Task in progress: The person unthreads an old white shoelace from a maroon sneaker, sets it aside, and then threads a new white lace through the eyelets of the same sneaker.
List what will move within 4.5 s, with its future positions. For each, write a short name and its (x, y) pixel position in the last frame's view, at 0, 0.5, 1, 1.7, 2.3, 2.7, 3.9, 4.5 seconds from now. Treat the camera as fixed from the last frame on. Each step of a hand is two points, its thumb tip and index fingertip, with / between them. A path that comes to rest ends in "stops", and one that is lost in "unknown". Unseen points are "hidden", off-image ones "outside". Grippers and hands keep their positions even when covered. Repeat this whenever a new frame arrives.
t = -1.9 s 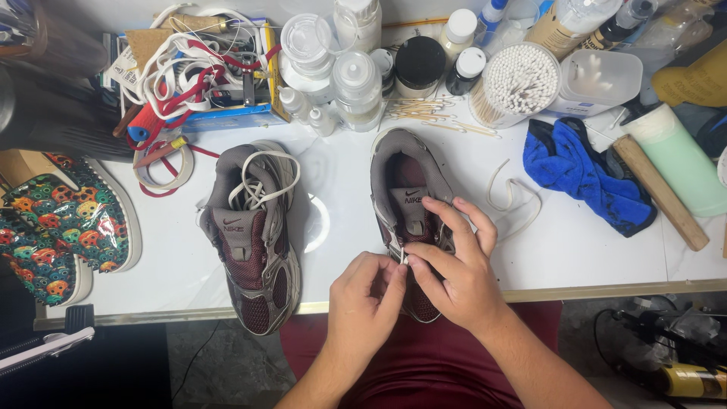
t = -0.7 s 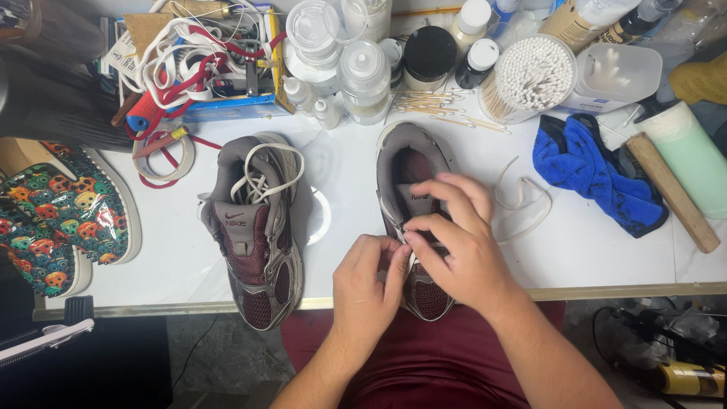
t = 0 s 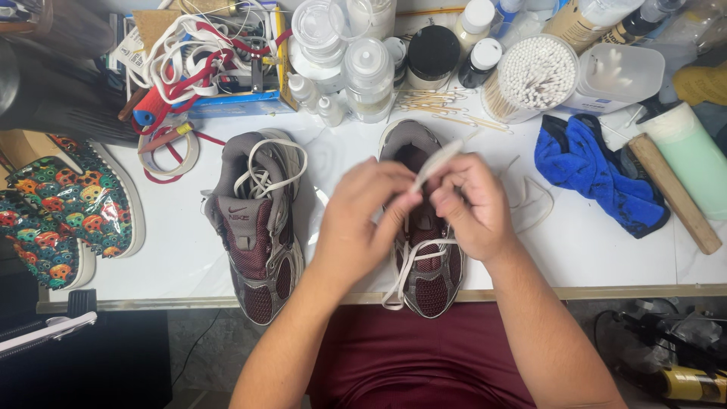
maroon and grey Nike sneaker: (423, 222) (423, 222) (423, 222) (423, 222) (423, 222) (423, 222) (422, 209) (422, 206)
white shoelace: (416, 233) (406, 218) (416, 225) (419, 213) (416, 216) (421, 240) (446, 274) (439, 259)
left hand: (419, 198)/(413, 187) (408, 141)/(401, 125) (413, 175)/(406, 171) (406, 196)/(411, 179) (415, 227)/(400, 204) (261, 216)/(282, 231) (435, 272)/(432, 262) (426, 237)/(437, 221)
right hand: (436, 193)/(435, 175) (413, 200)/(416, 192) (463, 156)/(468, 132) (425, 180)/(428, 171) (419, 191)/(429, 180) (518, 184)/(530, 170) (469, 263)/(470, 250) (445, 253)/(450, 254)

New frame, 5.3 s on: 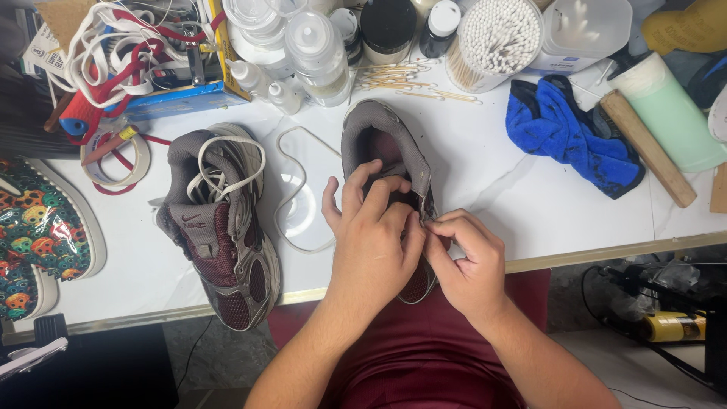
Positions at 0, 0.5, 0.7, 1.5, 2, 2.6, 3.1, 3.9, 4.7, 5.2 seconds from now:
maroon and grey Nike sneaker: (393, 193) (403, 207) (398, 201) (403, 200) (403, 203) (395, 200) stops
white shoelace: (424, 224) (411, 216) (400, 211) (423, 178) (409, 184) (414, 199) (407, 197) (404, 219) (401, 223) (403, 203)
left hand: (415, 220)/(408, 220) (405, 194)/(398, 191) (299, 125)/(295, 128) (434, 199)/(408, 183) (409, 175)/(406, 172) (415, 232)/(407, 228) (405, 227)/(403, 221) (360, 224)/(334, 198) (352, 225)/(345, 222) (395, 182)/(392, 161)
right hand: (425, 231)/(428, 228) (416, 226)/(428, 212) (421, 215)/(426, 182) (443, 52)/(424, 60) (427, 120)/(453, 80) (418, 179)/(387, 160) (409, 194)/(407, 185) (426, 183)/(415, 171) (426, 164)/(428, 154) (399, 185)/(401, 160)

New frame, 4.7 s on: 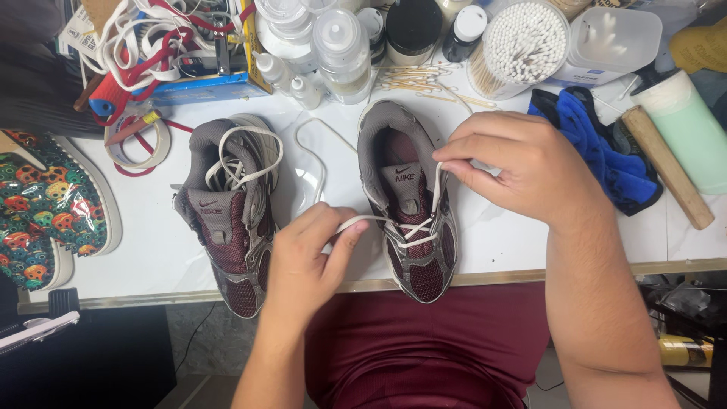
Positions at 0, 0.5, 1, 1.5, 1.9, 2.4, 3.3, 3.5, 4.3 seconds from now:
maroon and grey Nike sneaker: (409, 202) (409, 202) (409, 202) (409, 202) (409, 202) (409, 202) (409, 196) (407, 195) (393, 208)
white shoelace: (413, 225) (420, 204) (419, 203) (416, 209) (413, 208) (409, 206) (410, 217) (406, 218) (394, 235)
left hand: (364, 224)/(357, 220) (416, 182)/(413, 162) (421, 160)/(402, 142) (406, 147)/(395, 130) (207, 205)/(206, 195) (176, 226)/(163, 217) (430, 286)/(410, 276) (419, 295)/(400, 293) (390, 259)/(373, 261)
right hand: (444, 168)/(446, 157) (415, 187)/(419, 161) (438, 233)/(463, 175) (459, 186)/(467, 172) (670, 132)/(672, 133) (651, 116)/(661, 107) (410, 198)/(425, 170) (406, 199)/(426, 171) (410, 245)/(396, 213)

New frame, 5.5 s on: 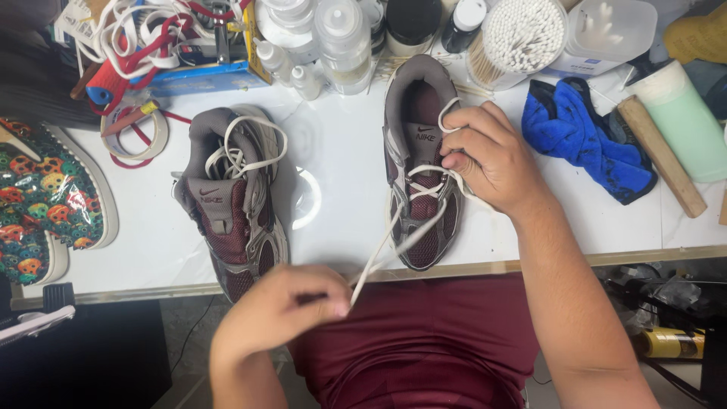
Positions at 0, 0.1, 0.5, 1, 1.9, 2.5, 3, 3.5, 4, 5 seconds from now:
white shoelace: (411, 199) (415, 198) (420, 195) (426, 193) (428, 192) (445, 199) (456, 200) (517, 191) (510, 185) (465, 207)
left hand: (348, 299)/(350, 293) (365, 255)/(354, 244) (379, 267)/(369, 267) (387, 252)/(365, 231) (361, 216)/(368, 227) (441, 225)/(416, 166) (440, 224)/(404, 161) (439, 220)/(401, 159) (440, 222)/(402, 160) (436, 211)/(445, 185)
right hand: (438, 162)/(450, 151) (434, 160)/(447, 153) (436, 167)/(448, 150) (451, 159)/(440, 136) (448, 160)/(465, 116) (471, 225)/(474, 226) (547, 206)/(562, 169) (626, 192)/(631, 198) (445, 213)/(456, 203) (460, 210)/(458, 203)

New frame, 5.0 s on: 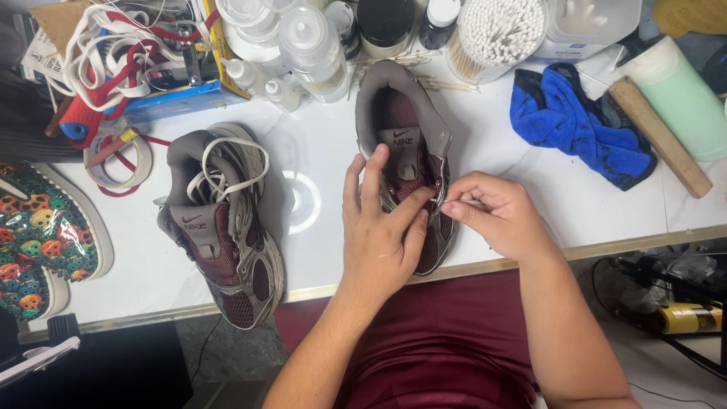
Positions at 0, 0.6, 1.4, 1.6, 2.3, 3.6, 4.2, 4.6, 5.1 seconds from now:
white shoelace: (454, 204) (475, 213) (444, 233) (453, 224) (453, 225) (386, 153) (424, 202) (482, 204) (445, 248)
left hand: (422, 214)/(429, 188) (422, 212)/(424, 202) (420, 208)/(424, 203) (418, 209)/(425, 194) (417, 206)/(409, 195) (294, 59)/(301, 51) (449, 350)/(432, 319) (302, 324)/(301, 323) (216, 362)/(217, 349)
right hand: (449, 209)/(447, 201) (464, 213)/(469, 208) (430, 228)/(441, 224) (437, 219)/(447, 214) (433, 223)/(441, 216) (432, 219)/(439, 187) (452, 285)/(447, 295) (585, 165)/(565, 169) (538, 163)/(542, 161)

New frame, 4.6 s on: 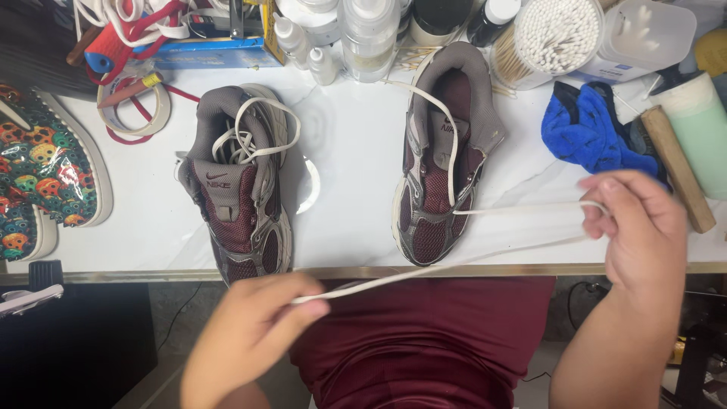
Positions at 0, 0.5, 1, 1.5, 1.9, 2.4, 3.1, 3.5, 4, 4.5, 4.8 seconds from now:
maroon and grey Nike sneaker: (444, 155) (444, 155) (444, 155) (444, 155) (449, 158) (445, 156) (445, 154) (438, 158) (429, 159) stops
white shoelace: (511, 209) (480, 245) (463, 243) (460, 225) (452, 255) (462, 277) (540, 210) (552, 213) stops
left hand: (317, 307)/(314, 306) (236, 333)/(237, 320) (463, 356)/(432, 346) (418, 273)/(418, 258) (409, 229)/(406, 215) (414, 225)/(405, 230) (419, 190)/(420, 176) (413, 205)/(411, 195) (410, 214)/(412, 199) (412, 219)/(409, 207) (416, 217)/(416, 198)
right hand: (609, 185)/(588, 187) (572, 176)/(576, 174) (501, 210)/(470, 217) (427, 267)/(408, 219) (440, 210)/(440, 199) (434, 209)/(427, 197) (429, 205)/(428, 201) (432, 216)/(432, 211) (433, 215)/(437, 206) (432, 222)/(431, 209) (429, 224)/(438, 204)

